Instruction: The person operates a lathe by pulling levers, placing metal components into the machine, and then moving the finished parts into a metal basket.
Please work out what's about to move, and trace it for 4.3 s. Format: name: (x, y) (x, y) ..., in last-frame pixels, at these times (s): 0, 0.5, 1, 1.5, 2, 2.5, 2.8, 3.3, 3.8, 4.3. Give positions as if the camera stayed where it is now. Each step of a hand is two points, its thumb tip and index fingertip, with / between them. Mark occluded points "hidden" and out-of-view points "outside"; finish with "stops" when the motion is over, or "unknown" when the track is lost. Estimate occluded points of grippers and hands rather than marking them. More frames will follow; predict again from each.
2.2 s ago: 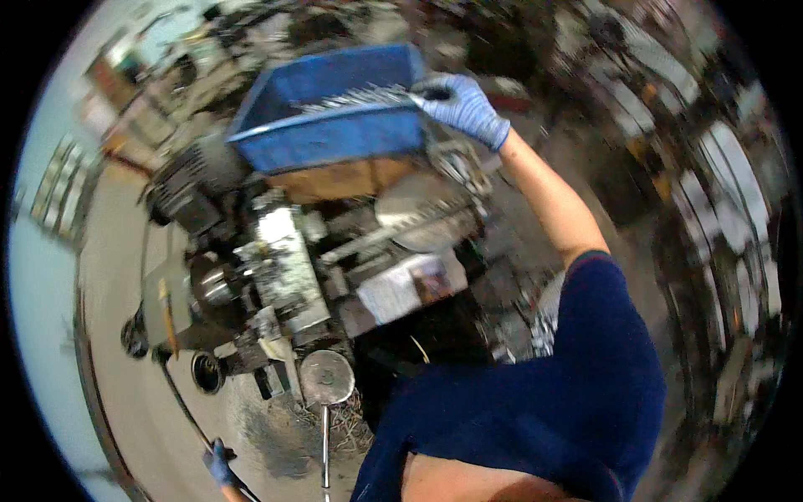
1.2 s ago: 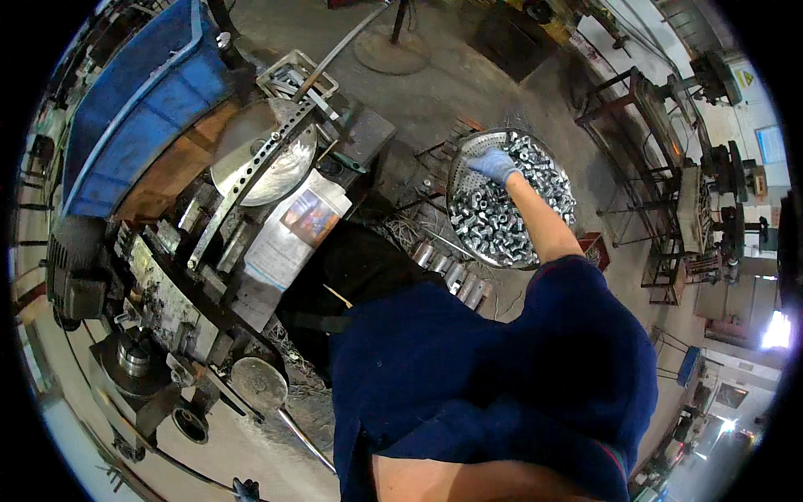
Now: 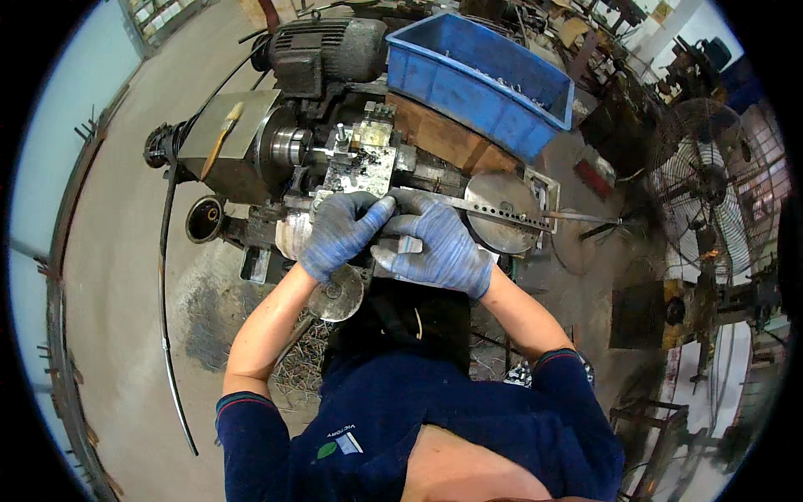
long dark collet lever: (163, 295) (155, 228) (164, 275) (135, 274) (148, 280) stops
chrome cross-slide lever with round hub: (291, 344) (291, 344) (291, 344) (291, 344) (291, 344) (291, 344) (291, 344) (286, 341) (285, 343) (275, 360)
steel feed lever with large disc: (587, 218) (587, 218) (587, 218) (587, 218) (587, 218) (587, 218) (585, 238) (571, 307) (593, 272) (585, 216)
left hand: (391, 202)/(386, 214) (187, 243)/(189, 230) (177, 312)/(173, 316) (135, 298)/(134, 297) (256, 272)/(252, 263) (237, 282)/(233, 274) (281, 328)/(278, 315) (298, 342)/(296, 332) (297, 346)/(293, 339) (245, 280)/(237, 276)
right hand: (384, 255)/(388, 229) (318, 190)/(334, 168) (286, 163)/(306, 150) (288, 154)/(312, 146) (446, 168)/(458, 166) (576, 231)/(587, 213) (577, 238)/(588, 234) (555, 297)/(567, 302) (574, 262)/(587, 260) (542, 247)/(564, 238)

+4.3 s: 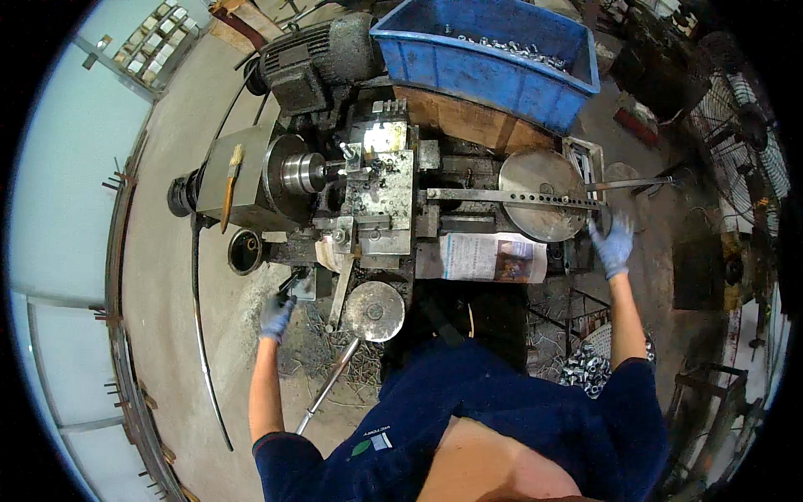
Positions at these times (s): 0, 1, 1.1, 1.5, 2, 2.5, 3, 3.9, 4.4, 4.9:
small shiny metal fitting: (335, 171) (335, 171) (350, 157) (422, 98) (520, 36) hidden hidden hidden hidden hidden
long dark collet lever: (198, 326) (197, 330) (194, 313) (212, 312) (212, 293) (210, 251) (210, 255) (209, 259) stops
left hand: (296, 299)/(288, 294) (226, 280)/(222, 276) (197, 301)/(192, 301) (235, 333)/(229, 338) (225, 313)/(225, 313) (227, 307)/(228, 309) (222, 301)/(224, 303) (219, 308)/(221, 311) stops
right hand: (593, 223)/(615, 210) (348, 189)/(358, 155) (326, 202)/(335, 171) (318, 193)/(329, 170) (501, 37)/(517, 32) (633, 311)/(638, 319) (595, 349)/(606, 352) (601, 348)/(601, 345) (601, 331)/(608, 337) (586, 352)/(600, 354)

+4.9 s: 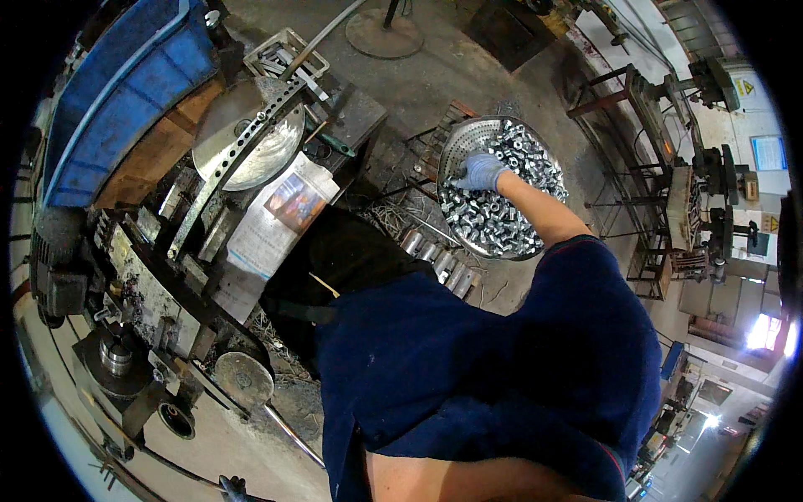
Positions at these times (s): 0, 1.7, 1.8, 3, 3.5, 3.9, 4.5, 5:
long dark collet lever: (173, 464) hidden hidden (224, 496) (222, 499) stops
steel feed lever with large disc: (322, 34) (322, 34) (322, 34) (322, 34) (322, 34) (322, 34) (322, 34) (348, 18)
short black switch handle: hidden hidden hidden hidden hidden hidden (224, 377) (219, 396)
left hand: (219, 478)/(222, 476) (208, 461)/(213, 461) (213, 468)/(217, 468) (250, 475)/(253, 474) (248, 476)/(249, 479) (238, 501)/(233, 501) (232, 380)/(223, 379) (234, 412)/(230, 411)
right hand: (457, 184)/(472, 172) (203, 481)/(174, 443) (202, 486)/(175, 450) (148, 357)/(129, 330) (121, 367)/(116, 331) (113, 359)/(112, 335) (146, 203)/(154, 179) (351, 38)/(343, 13)

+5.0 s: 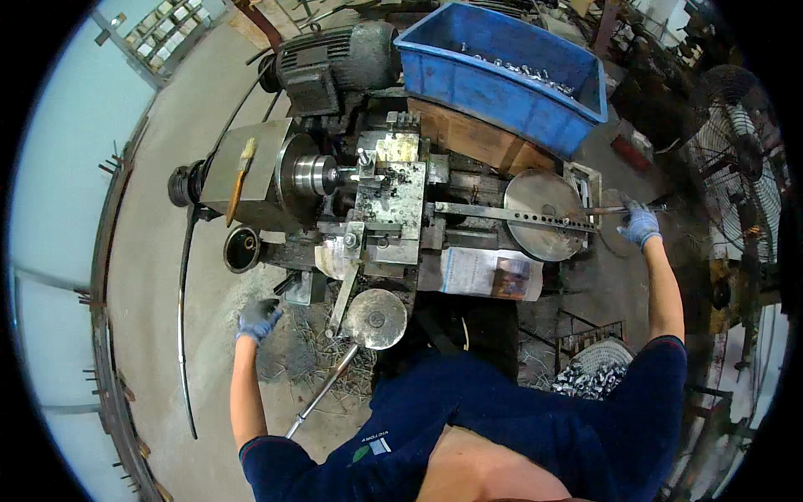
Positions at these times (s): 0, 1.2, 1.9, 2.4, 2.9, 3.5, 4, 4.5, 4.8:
long dark collet lever: (181, 314) (181, 314) (181, 314) (181, 314) (188, 331) (209, 306) (204, 276) (204, 241) (203, 250)
chrome cross-slide lever with round hub: (325, 388) (331, 370) (330, 381) stops
steel feed lever with large disc: (631, 210) (624, 299) (631, 209) stops
left hand: (282, 308)/(277, 302) (342, 369)/(338, 364) (284, 299)/(273, 291) (300, 289)/(293, 289) (208, 274)/(205, 267) (219, 333)/(215, 340) (211, 311)/(211, 311) (223, 307)/(220, 309) (220, 308)/(217, 310)
right hand: (620, 222)/(629, 201) (612, 290)/(622, 288) (580, 264)/(602, 253) (581, 272)/(589, 269) (351, 202)/(364, 172) (327, 208)/(332, 180) (514, 96)/(529, 72) (603, 348)/(612, 354) (585, 366)/(595, 369)

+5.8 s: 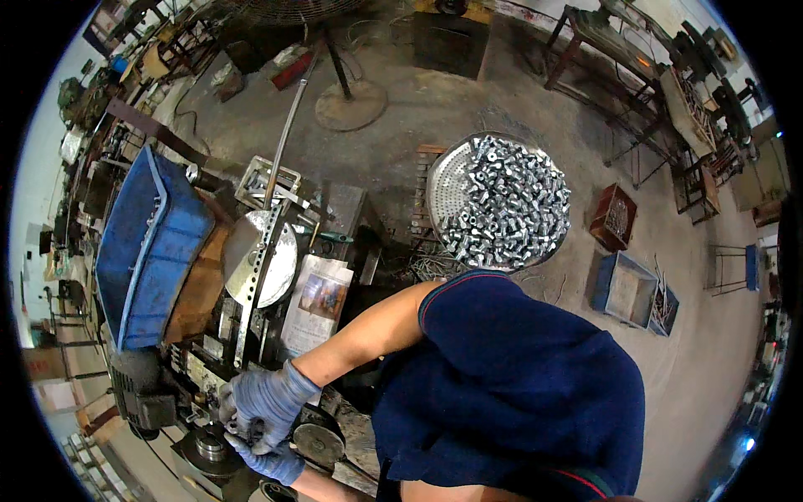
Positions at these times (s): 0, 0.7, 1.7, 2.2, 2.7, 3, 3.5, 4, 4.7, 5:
small shiny metal fitting: (255, 430) (243, 462) (220, 433) (211, 422) stops
chrome cross-slide lever with round hub: (359, 472) (359, 472) (359, 472) (359, 472) (359, 472) (359, 472) (381, 494) (369, 470) (380, 489) (380, 489)
steel feed lever with large disc: (286, 132) (286, 132) (286, 132) (286, 132) (286, 132) (290, 130) (331, 131) (386, 178) (285, 140) (277, 148)
steel lathe carriage with tool posts: (205, 374) (205, 374) (205, 374) (205, 374) (205, 374) (205, 374) (235, 395) (242, 388) (239, 389) (233, 398)
left hand: (229, 441)/(224, 418) (248, 479)/(250, 469) outside outside (320, 467)/(317, 464) (325, 477)/(321, 477) (370, 470)/(366, 469) (381, 453)/(375, 455) (362, 467)/(362, 461) (321, 468)/(316, 473)
right hand: (265, 449)/(248, 435) (261, 464)/(245, 453) (206, 425)/(201, 414) (210, 440)/(201, 430) (254, 240)/(246, 228) (316, 158)/(288, 135) (333, 148)/(328, 126) (372, 188)/(381, 170) (291, 160)/(282, 141) (331, 207)/(329, 188)

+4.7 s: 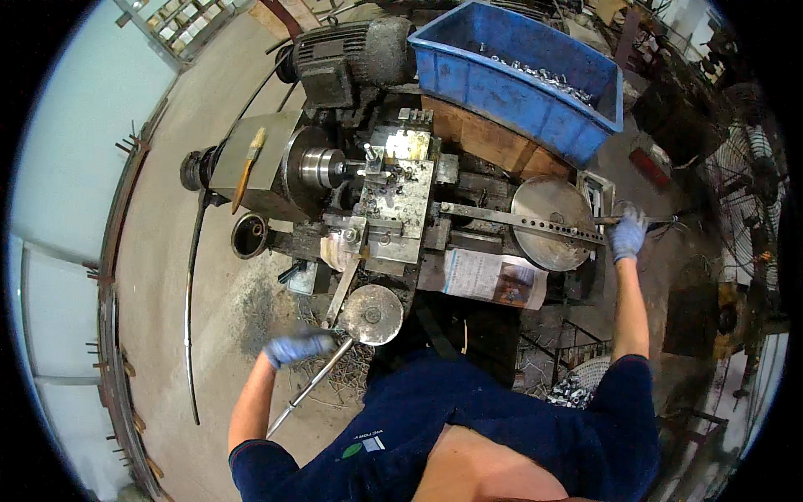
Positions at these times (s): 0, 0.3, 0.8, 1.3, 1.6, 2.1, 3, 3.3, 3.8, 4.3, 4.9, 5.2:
small shiny metal fitting: (355, 168) (355, 168) (355, 168) (402, 123) (436, 94) (498, 48) hidden hidden hidden hidden hidden hidden
small shiny metal fitting: hidden hidden hidden hidden hidden hidden hidden hidden (627, 277) (344, 154) hidden hidden
long dark collet lever: (188, 299) (188, 299) (188, 299) (187, 305) (213, 297) (209, 274) (203, 231) (206, 269) (209, 284) (215, 297) (218, 297) (185, 295)
left hand: (327, 343)/(326, 337) (291, 277)/(281, 270) (304, 280)/(296, 275) (185, 291)/(182, 292) (224, 324)/(219, 333) (223, 295)/(223, 298) (218, 289)/(216, 290) (215, 285)/(215, 287) (220, 294)/(222, 292) (226, 321)/(226, 318) (222, 319)/(217, 317) (182, 307)/(180, 305)
right hand: (614, 222)/(628, 210) (587, 276)/(601, 269) (594, 262)/(602, 258) (333, 205)/(341, 176) (332, 204)/(333, 178) (474, 73)/(499, 57) (583, 391)/(593, 395) (580, 386)/(592, 387) (657, 300)/(634, 282) (344, 206)/(358, 174) (317, 186)/(327, 165) (318, 182)/(333, 166)

